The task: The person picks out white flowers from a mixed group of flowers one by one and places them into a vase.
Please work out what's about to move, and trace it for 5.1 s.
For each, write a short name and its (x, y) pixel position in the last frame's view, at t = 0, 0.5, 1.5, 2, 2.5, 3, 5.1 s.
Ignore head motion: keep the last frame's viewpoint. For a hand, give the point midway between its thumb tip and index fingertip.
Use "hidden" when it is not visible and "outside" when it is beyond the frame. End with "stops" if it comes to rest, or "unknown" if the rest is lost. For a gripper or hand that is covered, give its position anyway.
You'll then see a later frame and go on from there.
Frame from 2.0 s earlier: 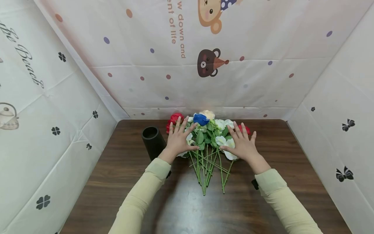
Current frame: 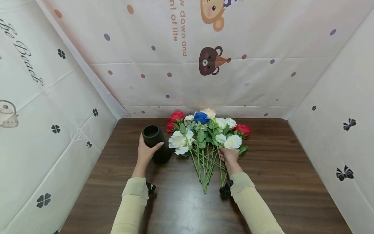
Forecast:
white iris flower: (232, 141) (234, 136) (239, 120) (239, 111) (228, 95) (204, 87) (144, 129)
right hand: (223, 149) (225, 144) (233, 128) (233, 121) (218, 107) (195, 102) (149, 139)

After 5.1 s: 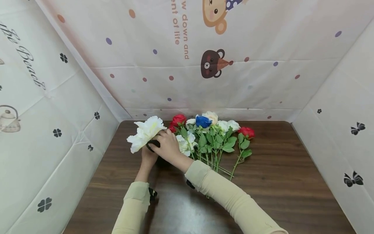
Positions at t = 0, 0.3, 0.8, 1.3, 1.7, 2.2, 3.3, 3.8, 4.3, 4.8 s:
white rose: (233, 125) (233, 125) (233, 125) (233, 125) (233, 125) (233, 126) (238, 114) (250, 98) (259, 84) (270, 79)
right hand: (150, 142) (152, 142) (179, 129) (220, 126) (228, 138) (227, 146) (233, 133) (239, 120) (242, 109) (232, 105)

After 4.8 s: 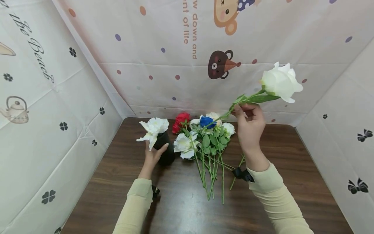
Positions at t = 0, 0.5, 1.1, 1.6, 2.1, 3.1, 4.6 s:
white rose: (281, 83) (249, 95) (202, 100) (175, 104) (168, 103) (162, 110) (162, 110)
white iris flower: (186, 144) (186, 144) (186, 144) (186, 144) (186, 144) (186, 144) (184, 130)
right hand: (240, 106) (208, 116) (180, 120) (165, 126) (160, 124) (186, 135) (193, 140)

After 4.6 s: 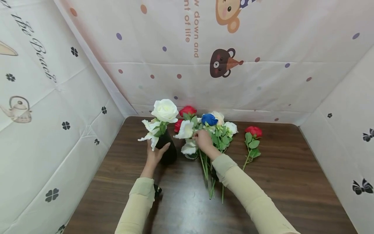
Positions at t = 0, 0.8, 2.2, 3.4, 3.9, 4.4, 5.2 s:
white iris flower: (185, 130) (198, 109) hidden (144, 129) (146, 132) stops
blue rose: (209, 120) (242, 141) (239, 140) stops
right hand: (195, 139) (205, 120) unknown

